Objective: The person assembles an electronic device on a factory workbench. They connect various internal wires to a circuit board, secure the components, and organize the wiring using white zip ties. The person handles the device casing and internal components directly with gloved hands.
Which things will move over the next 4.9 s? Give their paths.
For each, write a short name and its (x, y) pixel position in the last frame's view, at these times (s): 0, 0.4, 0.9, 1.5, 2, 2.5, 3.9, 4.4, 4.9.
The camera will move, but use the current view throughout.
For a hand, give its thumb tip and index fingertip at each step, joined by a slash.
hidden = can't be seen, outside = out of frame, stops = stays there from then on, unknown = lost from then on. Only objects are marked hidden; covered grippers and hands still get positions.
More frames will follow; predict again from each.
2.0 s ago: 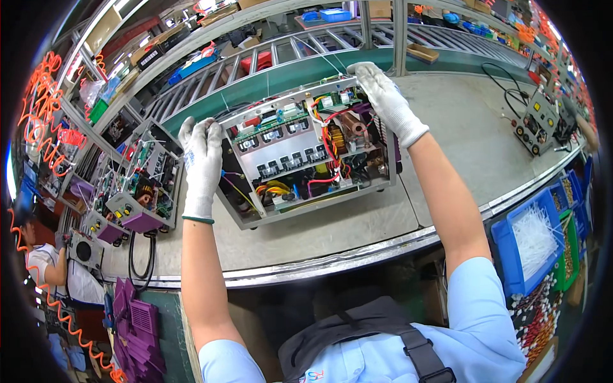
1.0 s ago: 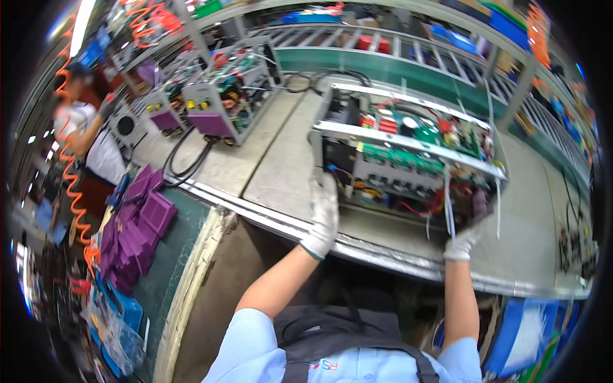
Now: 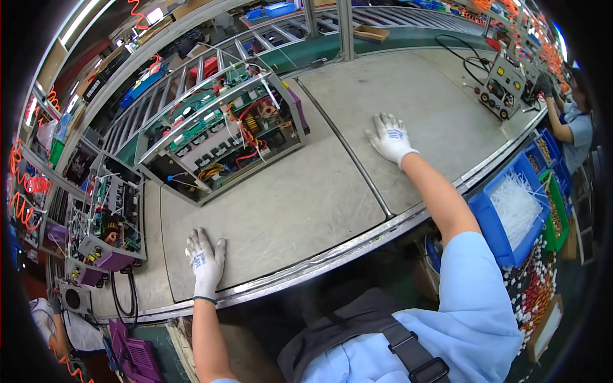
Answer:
gray pallet board: (268, 201) (258, 205) (278, 199) (212, 226) stops
gray pallet board: (407, 115) (407, 115) (419, 112) (437, 116) (392, 126) (383, 124) (99, 243) (98, 233) (92, 234)
gray pallet board: (474, 77) (474, 77) (474, 77) (474, 77) (474, 77) (474, 77) (474, 77) (474, 77) (462, 68)
left hand: (222, 241)/(197, 229) (214, 245)/(194, 233) (342, 215)/(332, 199) (390, 191)/(390, 188) (320, 214)/(320, 213) (374, 155)/(358, 179) (98, 350)/(99, 345) (81, 337)/(72, 334) (199, 56)/(200, 39)
right hand: (366, 132)/(374, 114) (374, 132)/(379, 118) (371, 127)/(379, 113) (385, 124)/(384, 123) (467, 128)/(469, 131) (480, 122)/(478, 124) (113, 142)/(139, 147) (196, 128)/(195, 102) (495, 119)/(504, 126)

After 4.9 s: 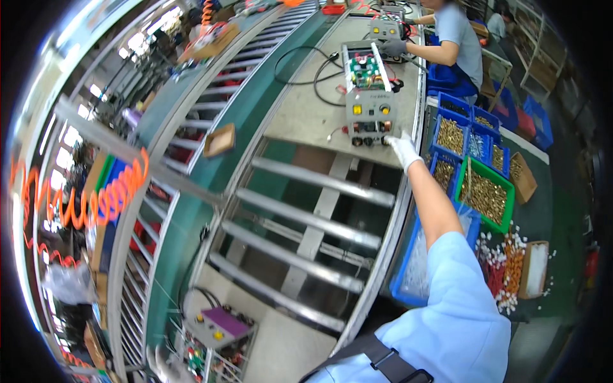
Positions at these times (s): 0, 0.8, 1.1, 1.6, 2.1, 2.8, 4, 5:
open welder chassis with gray front panel: (368, 96) (356, 151) (338, 187) (313, 250) (298, 297) (298, 315) (295, 329) (295, 329)
gray pallet board: (273, 340) (257, 351) (267, 350) (279, 347) (263, 381) stops
gray pallet board: (326, 101) (325, 152) (315, 183) (304, 242) (337, 255) stops
black sleeved wire with white connector: hidden hidden hidden hidden (330, 312) (330, 312) (310, 369) (324, 357)
left hand: (173, 354)/(160, 346) (308, 353)/(300, 348) (299, 366)/(285, 361) (279, 361)/(265, 356) (313, 349)/(294, 344) (305, 362)/(305, 364) (311, 379)/(309, 371) (334, 367)/(338, 359)
right hand: (388, 135)/(401, 126) (374, 196)/(376, 190) (360, 225)/(367, 220) (332, 274)/(336, 262) (316, 346)/(314, 331) (345, 274)/(345, 247) (327, 354)/(321, 353) (336, 365)/(333, 363)

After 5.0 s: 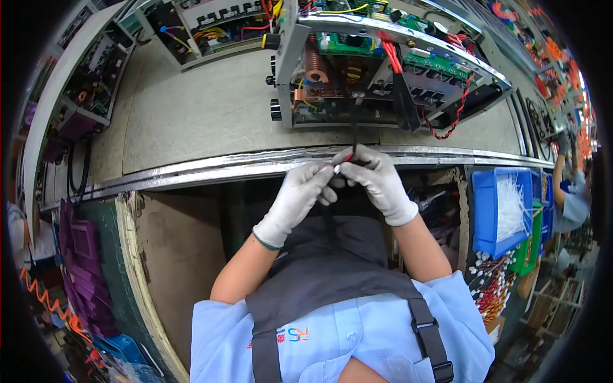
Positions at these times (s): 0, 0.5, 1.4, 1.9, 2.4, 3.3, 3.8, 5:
black sleeved wire with white connector: (354, 136) (358, 124) (377, 91) (339, 102) (351, 91) (335, 20) (332, 36) (283, 68)
left hand: (330, 168)/(337, 171) (327, 172)/(325, 151) (281, 147)/(289, 135) (296, 141)/(305, 121) (294, 67)/(297, 57) (287, 2)/(292, 10) (343, 28)/(333, 3) (303, 50)/(291, 51)
right hand: (344, 166)/(338, 163) (349, 158)/(352, 152) (375, 104)/(370, 90) (344, 119)/(346, 94) (398, 43)/(381, 9) (369, 9)/(359, 2) (346, 8)/(352, 26) (393, 102)/(308, 106)

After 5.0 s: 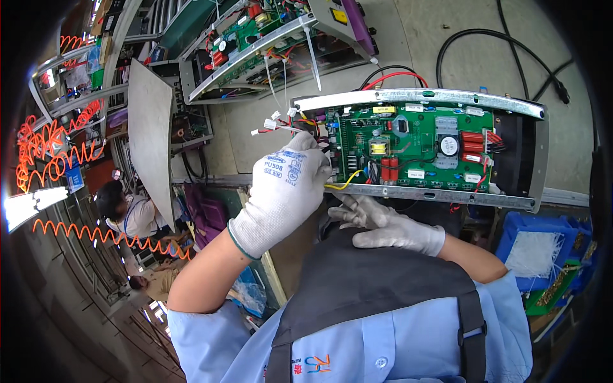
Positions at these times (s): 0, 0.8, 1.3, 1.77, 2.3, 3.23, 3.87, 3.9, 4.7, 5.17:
left hand: (323, 170)/(318, 166) (330, 171)/(329, 167) (307, 149)/(296, 126) (338, 176)/(337, 147) (312, 145)/(318, 134) (316, 141)/(325, 129) (314, 142)/(330, 135) (314, 141)/(330, 134) (327, 156)/(326, 141) (315, 140)/(311, 130)
right hand: (355, 237)/(339, 190) (360, 241)/(339, 192) (310, 178)/(314, 147) (347, 169)/(353, 172) (348, 232)/(336, 195) (356, 230)/(336, 182) (360, 221)/(339, 182) (359, 223)/(340, 183) (347, 181)/(349, 155) (357, 230)/(355, 207)

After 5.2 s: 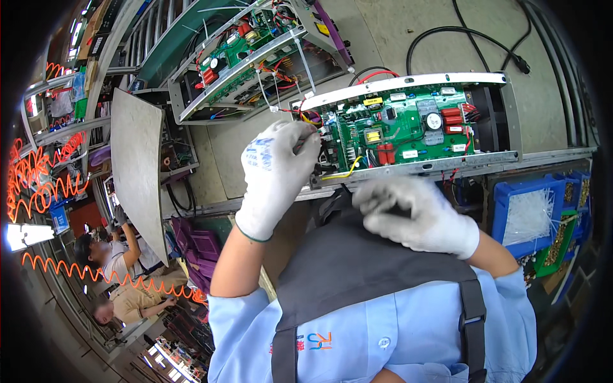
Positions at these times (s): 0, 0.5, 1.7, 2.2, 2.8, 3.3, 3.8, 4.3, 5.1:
open welder chassis with gray front panel: (408, 127) (408, 127) (408, 127) (408, 127) (408, 127) (408, 127) (408, 127) (408, 127) (399, 110)
left hand: (314, 139)/(307, 131) (316, 135)/(308, 136) (301, 133)/(286, 116) (334, 154)/(334, 127) (319, 171)/(324, 157) (319, 159)/(316, 157) (317, 165)/(317, 157) (328, 164)/(334, 156) (316, 145)/(320, 141)
right hand: (368, 213)/(361, 194) (369, 214)/(343, 184) (286, 99)/(291, 87) (355, 150)/(345, 139) (377, 221)/(371, 207) (352, 234)/(346, 209) (357, 230)/(341, 213) (359, 200)/(349, 187) (319, 161)/(319, 149)

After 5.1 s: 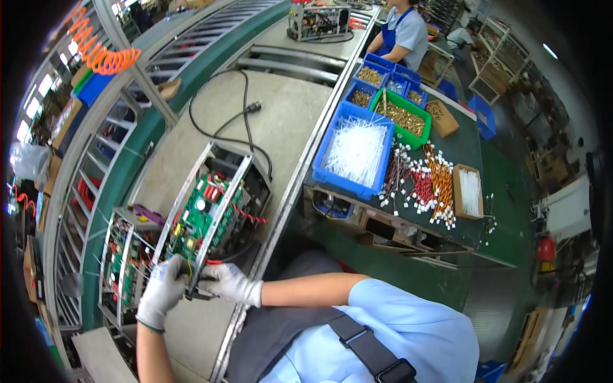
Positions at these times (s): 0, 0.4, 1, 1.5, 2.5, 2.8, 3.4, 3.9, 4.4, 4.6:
left hand: (184, 274)/(184, 270) (186, 294)/(180, 280) (199, 294)/(193, 293) (205, 290)/(200, 288) (227, 273)/(206, 260) (229, 273)/(203, 268) (232, 274)/(201, 267) (228, 279)/(199, 272) (221, 280)/(196, 276) (218, 286)/(197, 277)
right hand: (201, 286)/(197, 280) (203, 290)/(200, 286) (199, 291)/(203, 289) (203, 291)/(203, 288) (202, 260)/(207, 261) (200, 261)/(205, 262) (209, 266)/(206, 264) (216, 271)/(201, 262) (217, 273)/(201, 264) (215, 272)/(199, 267)

